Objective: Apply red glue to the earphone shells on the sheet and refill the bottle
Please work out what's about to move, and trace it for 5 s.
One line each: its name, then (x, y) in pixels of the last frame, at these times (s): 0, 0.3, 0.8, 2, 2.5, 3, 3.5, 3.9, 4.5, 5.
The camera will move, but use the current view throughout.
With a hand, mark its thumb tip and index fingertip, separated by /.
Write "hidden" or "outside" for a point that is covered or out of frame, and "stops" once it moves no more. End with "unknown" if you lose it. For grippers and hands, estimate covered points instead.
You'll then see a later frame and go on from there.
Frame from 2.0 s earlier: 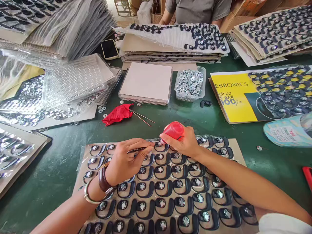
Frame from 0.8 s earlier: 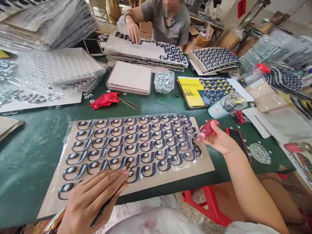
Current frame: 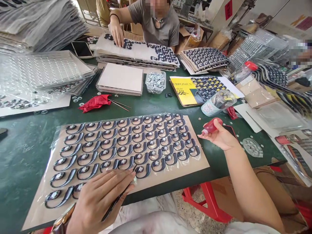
red glue bottle: (211, 126) (207, 127) (203, 128) (177, 114) (144, 141) (141, 152) (139, 157) stops
black tweezers: (118, 196) (116, 196) (147, 144) (132, 163) outside (106, 227) (117, 219) stops
cardboard sheet of black earphone shells: (128, 155) (127, 143) (125, 132) (105, 160) (105, 162) (108, 160) stops
left hand: (125, 187)/(135, 179) (125, 186)/(133, 178) (137, 144)/(150, 135) (128, 167)/(138, 155) (73, 220)/(89, 198) (120, 218)/(120, 200) (128, 207)/(127, 194) stops
right hand: (215, 120)/(208, 125) (210, 119)/(206, 123) (206, 120)/(199, 125) (182, 104)/(177, 111) (141, 135)/(139, 147) (133, 156)/(134, 155) (128, 168)/(132, 165) (128, 166)/(132, 163) (127, 167)/(133, 166) (128, 163)/(131, 164)

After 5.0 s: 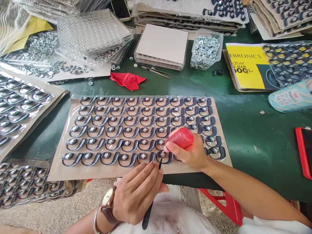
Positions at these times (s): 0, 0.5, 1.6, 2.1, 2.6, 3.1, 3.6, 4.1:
red glue bottle: (179, 139) (183, 138) (184, 138) (182, 141) (200, 135) (180, 122) (177, 127) (179, 125)
black tweezers: (153, 193) (152, 193) (146, 186) (139, 180) (140, 180) (150, 169) stops
left hand: (163, 186)/(164, 174) (162, 185)/(164, 174) (159, 178)/(161, 169) (156, 171)/(161, 166) (155, 170)/(162, 166) (161, 164)/(163, 156) stops
right hand: (166, 144)/(168, 145) (170, 142)/(171, 145) (172, 139)/(174, 146) (169, 143)/(171, 149) (187, 144)/(187, 145) (167, 130)/(169, 126) (164, 136)/(167, 129) (166, 131)/(170, 129)

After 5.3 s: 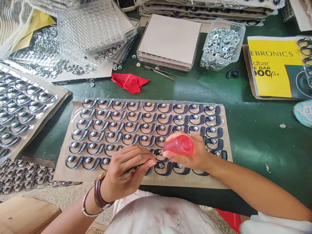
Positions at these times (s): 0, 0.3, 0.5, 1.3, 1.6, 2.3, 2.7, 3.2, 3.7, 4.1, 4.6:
red glue bottle: (179, 146) (179, 150) (194, 134) (178, 126) (176, 127) (179, 123) (177, 125) (182, 124) (178, 128) (201, 111) (179, 107)
black tweezers: (136, 167) (136, 163) (136, 171) (150, 168) (151, 168) (150, 167) (150, 167) (146, 161) (138, 149) (138, 155) (150, 149)
left hand: (151, 161)/(157, 161) (151, 158)/(155, 159) (151, 163)/(157, 163) (161, 162)/(162, 154) (162, 162)/(163, 153) (162, 162)/(163, 154) (162, 161)/(163, 153) (158, 155)/(163, 149) (152, 144)/(158, 142) (152, 148)/(160, 145) (160, 146)/(162, 137)
right hand: (164, 155)/(169, 146) (163, 162)/(168, 149) (180, 140)/(178, 140) (164, 136)/(168, 130) (163, 134)/(167, 129) (165, 129)/(170, 128) (164, 131)/(167, 127) (168, 126)/(171, 132) (164, 135)/(167, 131) (189, 120)/(186, 121) (166, 113)/(169, 111)

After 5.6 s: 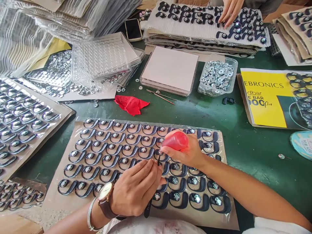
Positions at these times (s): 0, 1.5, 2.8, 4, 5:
red glue bottle: (175, 141) (180, 139) (182, 127) (179, 126) (180, 124)
black tweezers: (154, 186) (147, 180) (148, 169) (153, 165) (151, 164)
left hand: (161, 181)/(163, 171) (158, 174)/(162, 166) (158, 165)/(161, 156) (161, 163)/(164, 155) (161, 161)/(164, 153)
right hand: (162, 150)/(166, 143) (167, 141)/(170, 146) (168, 133)/(172, 130) (167, 128)/(171, 128) (168, 125)/(172, 131)

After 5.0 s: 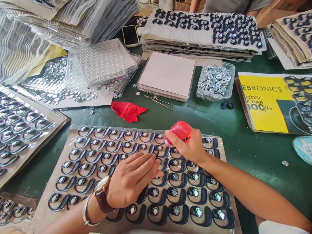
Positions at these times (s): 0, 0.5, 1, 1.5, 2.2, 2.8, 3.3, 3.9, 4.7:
red glue bottle: (178, 132) (178, 134) (176, 138) (188, 131) (179, 120) (174, 124) (178, 120) (177, 120) (175, 123)
black tweezers: (148, 177) (141, 171) (137, 161) (139, 167) (147, 159) (156, 150) (151, 157) (149, 157) (140, 145)
left hand: (159, 174)/(162, 164) (152, 165)/(160, 160) (150, 158)/(155, 157) (151, 162)/(159, 160) (157, 159)/(160, 149) (162, 159)/(164, 151) (159, 157)/(162, 148) (158, 156)/(163, 148) (151, 143)/(158, 141)
right hand: (166, 134)/(170, 139) (167, 135)/(170, 142) (162, 145)/(166, 144) (174, 141)/(177, 140) (167, 124)/(170, 125) (162, 128)/(166, 128) (166, 123)/(169, 123) (165, 121)/(169, 127) (164, 126)/(167, 130)

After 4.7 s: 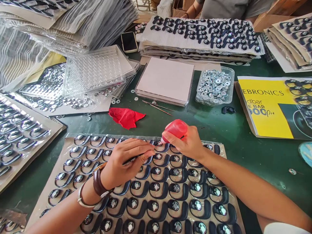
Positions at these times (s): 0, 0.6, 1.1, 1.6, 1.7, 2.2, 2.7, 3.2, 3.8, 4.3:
red glue bottle: (175, 131) (185, 123) (205, 128) (197, 134) (197, 133) (199, 130) (202, 130) (202, 131) (198, 133) (211, 142)
black tweezers: (138, 156) (139, 165) (164, 165) (175, 161) (175, 161) (174, 163) (170, 170) (168, 168) (161, 156) (166, 189)
left hand: (150, 153)/(157, 151) (150, 160)/(158, 155) (172, 169)/(175, 158) (182, 172)/(184, 163) (183, 173)/(183, 163) (181, 171)/(184, 162) (181, 169)/(183, 161) (179, 167)/(183, 159) (171, 154)/(181, 152) (178, 187)/(181, 176)
right hand: (163, 134)/(166, 138) (175, 125)/(175, 131) (193, 130)/(192, 131) (183, 137)/(185, 138) (183, 136)/(186, 136) (186, 131)/(187, 135) (189, 130)/(190, 137) (190, 130)/(191, 138) (185, 136)/(186, 138) (196, 147)/(198, 148)

